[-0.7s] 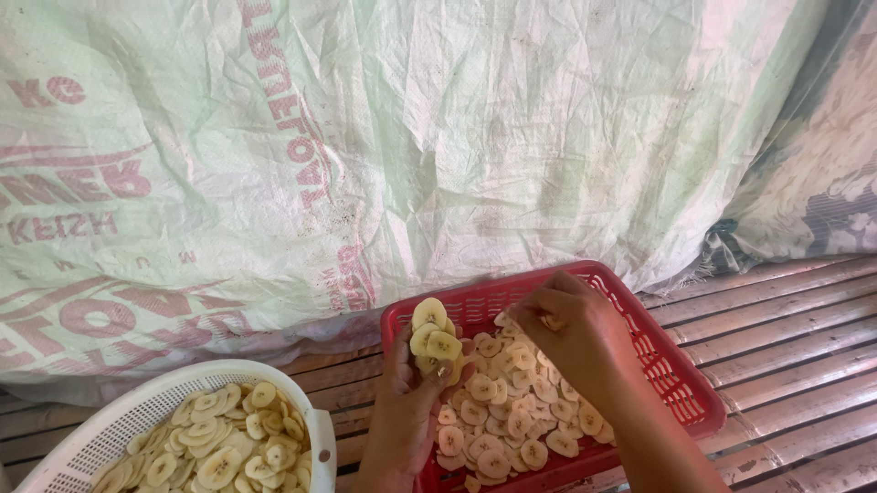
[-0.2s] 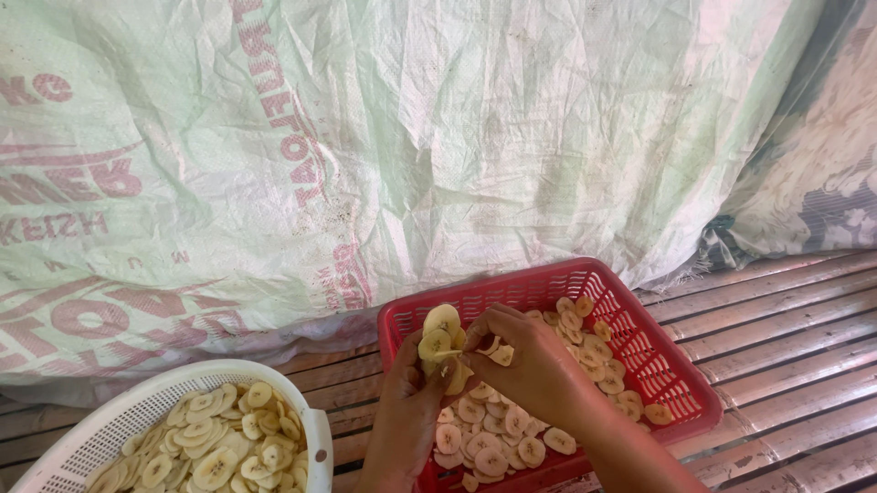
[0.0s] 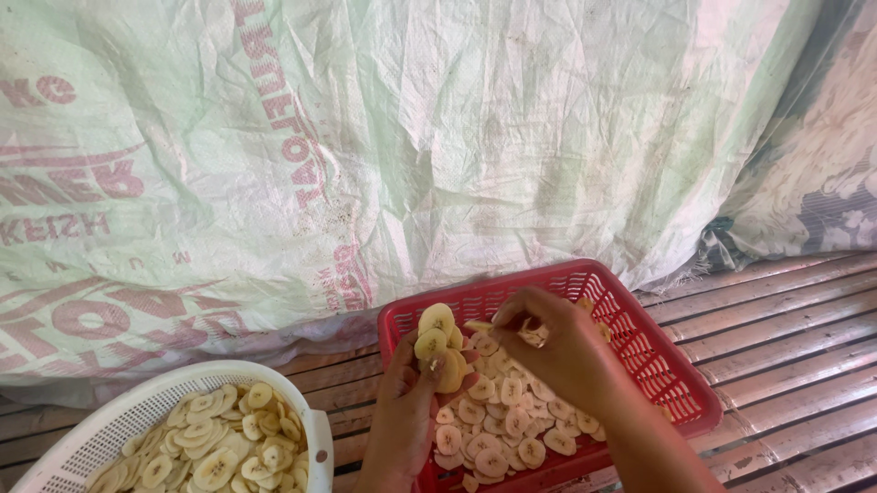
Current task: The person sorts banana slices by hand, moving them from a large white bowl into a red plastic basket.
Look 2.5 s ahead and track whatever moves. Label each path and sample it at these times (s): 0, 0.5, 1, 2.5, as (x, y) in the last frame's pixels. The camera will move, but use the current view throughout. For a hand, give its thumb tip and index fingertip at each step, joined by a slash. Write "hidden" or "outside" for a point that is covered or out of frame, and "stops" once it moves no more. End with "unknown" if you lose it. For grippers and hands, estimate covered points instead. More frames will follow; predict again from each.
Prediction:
handful of banana slices: (438, 345) (428, 338) (444, 345) (457, 370)
banana slice: hidden (458, 362) (502, 317) hidden
left hand: (438, 353)/(441, 324) (451, 358)/(437, 327) (460, 373)/(450, 329) (462, 391)/(461, 332)
right hand: (497, 334)/(501, 327) (474, 371)/(477, 361) (505, 327)/(500, 321) (471, 355)/(463, 330)

